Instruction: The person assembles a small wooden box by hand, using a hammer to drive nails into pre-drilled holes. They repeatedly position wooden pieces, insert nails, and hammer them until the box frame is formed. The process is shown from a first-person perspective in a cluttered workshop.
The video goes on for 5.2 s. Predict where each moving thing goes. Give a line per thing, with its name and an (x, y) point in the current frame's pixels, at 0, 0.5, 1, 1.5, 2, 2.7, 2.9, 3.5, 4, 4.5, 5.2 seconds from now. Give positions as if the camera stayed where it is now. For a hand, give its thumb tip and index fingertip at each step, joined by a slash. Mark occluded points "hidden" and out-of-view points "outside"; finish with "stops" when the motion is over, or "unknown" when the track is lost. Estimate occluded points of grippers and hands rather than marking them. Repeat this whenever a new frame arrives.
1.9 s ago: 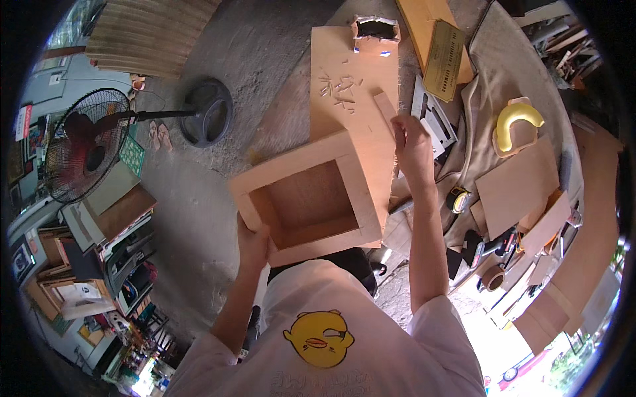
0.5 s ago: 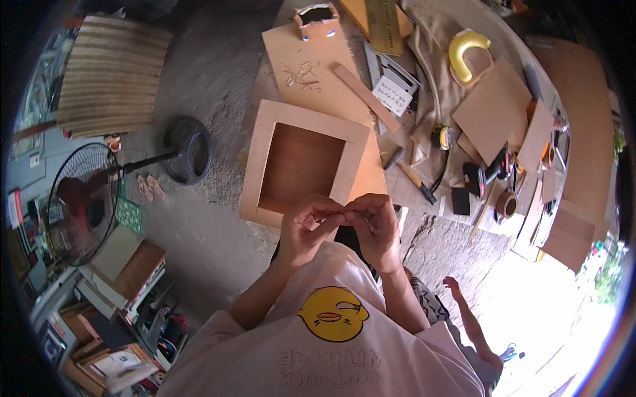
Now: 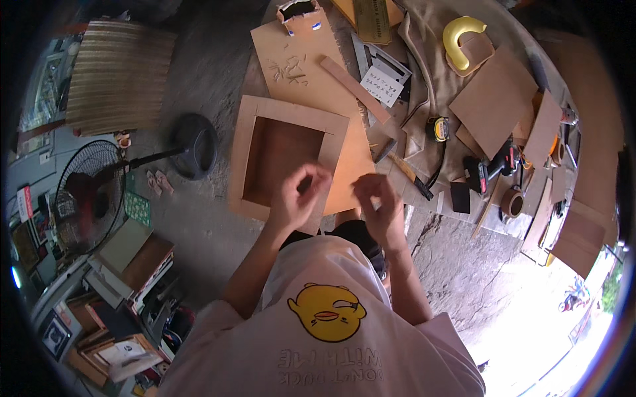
hammer with wooden handle: (405, 169) (399, 169) (410, 156) (400, 141) (395, 139) (394, 134) (399, 131) (396, 133) (391, 136) (419, 127) (391, 142)
small metal nail: (332, 171) (339, 128) (345, 126) (353, 119) (354, 117) (353, 114) (355, 118) (356, 116) (356, 116) hidden hidden
left hand: (326, 181)/(323, 178) (334, 126)/(335, 125) (341, 125)/(341, 123) (350, 123)/(347, 120) (354, 121)/(350, 120) (356, 124)/(351, 120) (355, 127)/(350, 125) (358, 122)/(354, 119) (358, 121)/(353, 120) (357, 132)/(345, 117) (360, 132)/(346, 117)
right hand: (358, 192)/(363, 179) (402, 182)/(411, 173) (414, 182)/(414, 171) (406, 171)/(408, 166) (406, 167)/(409, 160) (411, 160)/(411, 151) (412, 162)/(414, 151) (412, 162)/(414, 153) (410, 161)/(412, 157) (425, 164)/(422, 158) (405, 167)/(414, 161)

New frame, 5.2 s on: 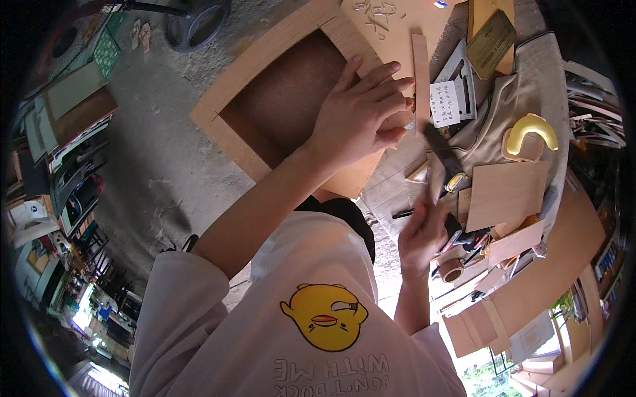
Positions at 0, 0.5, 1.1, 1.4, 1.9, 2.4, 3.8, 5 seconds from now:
hammer with wooden handle: (435, 179) (468, 208) (441, 172) (415, 157) (415, 157) (415, 157) (415, 157) (423, 186)
small metal nail: hidden hidden hidden hidden hidden (381, 17) (379, 144) (393, 131)
left hand: (401, 133)/(405, 110) (400, 133)/(404, 102) (395, 132)/(402, 104) (390, 149)/(399, 130) (390, 159)/(399, 143) (394, 160)/(395, 144) (374, 142)/(375, 138) (385, 131)/(385, 128)
right hand: (419, 202)/(426, 200) (436, 216)/(433, 212) (420, 191)/(424, 189) (412, 184)/(422, 181) (401, 34)/(401, 26) (385, 19)/(387, 17) (392, 173)/(407, 164) (408, 209)/(413, 206)

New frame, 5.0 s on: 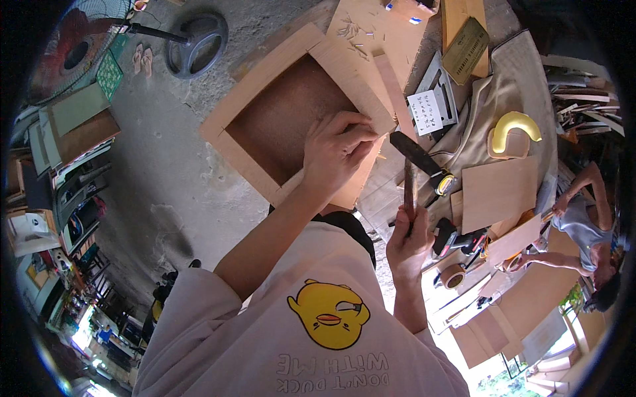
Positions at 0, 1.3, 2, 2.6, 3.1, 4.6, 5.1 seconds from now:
hammer with wooden handle: (410, 186) (426, 238) (415, 198) (399, 157) stops
left hand: (371, 140)/(371, 136) (369, 151)/(368, 116) (372, 161)/(367, 120) (373, 153)/(362, 141) (371, 163)/(363, 150) stops
right hand: (399, 209)/(404, 206) (399, 216)/(402, 219) (402, 216)/(406, 218) (410, 69)/(409, 64) (375, 25)/(377, 20) (353, 27)/(351, 26) (387, 28)/(386, 22)

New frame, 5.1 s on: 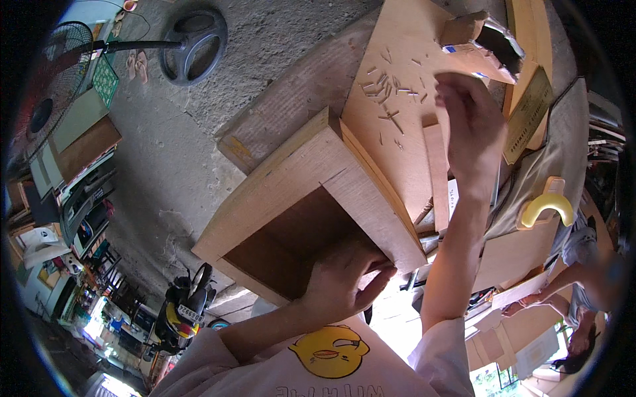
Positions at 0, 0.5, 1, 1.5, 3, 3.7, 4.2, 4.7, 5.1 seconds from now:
hammer with wooden handle: (417, 272) (417, 272) (417, 272) (418, 246) (416, 315) (407, 304) (422, 350) (420, 302) (424, 325)
small metal nail: hidden (415, 300) (389, 314) (370, 277) (388, 262) (389, 262) hidden hidden hidden
left hand: (389, 273)/(382, 260) (400, 306)/(406, 294) (384, 319)/(387, 305) (361, 276)/(363, 275) (380, 261)/(380, 263) (379, 264)/(377, 256) (378, 263)/(375, 249) stops
right hand: (445, 91)/(443, 80) (423, 299)/(424, 295) (392, 316)/(392, 314) (410, 253)/(425, 250) (404, 316)/(415, 306) (402, 316)/(412, 304) (399, 329)/(407, 315) (406, 315)/(403, 305) (391, 319)/(393, 306)

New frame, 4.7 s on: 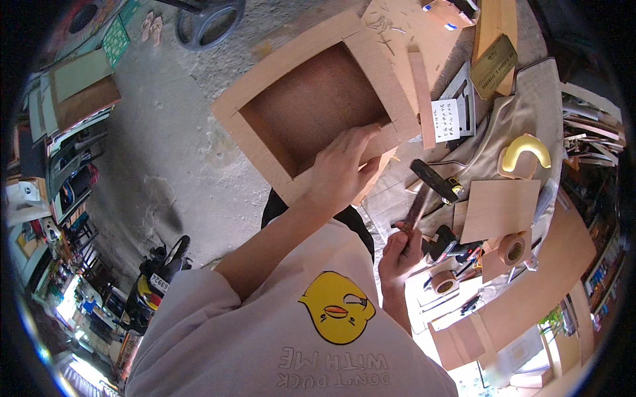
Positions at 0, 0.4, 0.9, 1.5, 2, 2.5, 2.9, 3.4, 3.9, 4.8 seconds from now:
hammer with wooden handle: (419, 203) (426, 227) (433, 224) (430, 222) (420, 192) (410, 189) stops
left hand: (378, 159)/(377, 128) (375, 158)/(377, 127) (375, 158)/(377, 127) (377, 161)/(377, 130) (382, 161)/(377, 128) (394, 152)/(384, 130) (389, 143)/(385, 134) (386, 143)/(383, 132) (383, 146)/(371, 137) (379, 166)/(366, 161)
right hand: (404, 233)/(399, 227) (389, 232)/(389, 225) (394, 230)/(398, 224) (404, 230)/(408, 225) (408, 210)/(414, 210) (400, 203)/(411, 202) (403, 202)/(413, 199) (403, 202)/(412, 202) (440, 149)/(440, 147) (397, 35)/(396, 29)

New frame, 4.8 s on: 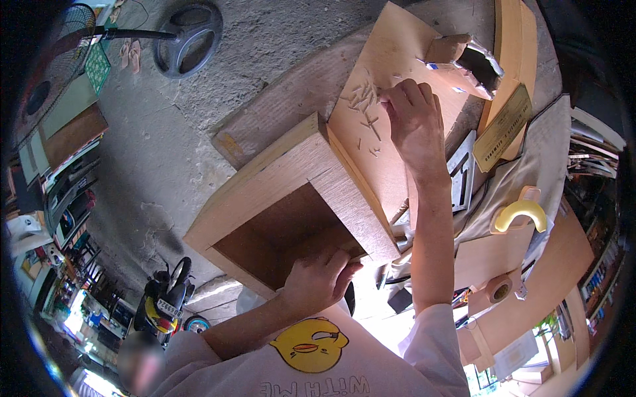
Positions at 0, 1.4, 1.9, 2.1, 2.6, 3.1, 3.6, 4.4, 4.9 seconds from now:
wooden box with framed opening: (291, 228) (290, 231) (290, 221) (289, 220) (290, 220) (292, 219) (293, 215) stops
hammer with wooden handle: (396, 263) (396, 263) (400, 273) (390, 288) (379, 303) (368, 295) (385, 310) (367, 287) (386, 304)
small metal nail: (383, 100) (331, 277) (346, 259) (346, 259) (349, 261) (350, 260) hidden hidden hidden
left hand: (357, 267)/(346, 259) (329, 278)/(328, 277) (341, 261)/(341, 259) (341, 260)/(341, 259) (343, 263)/(344, 260) (346, 262)/(345, 260) (343, 260)/(334, 243) stops
right hand: (388, 102)/(387, 95) (378, 259)/(396, 254) (387, 277)/(393, 269) (379, 298)/(384, 289) (369, 313)/(378, 305) (368, 308)/(375, 300) (372, 320)/(378, 310) (367, 310)/(371, 305) (368, 308)/(372, 304)

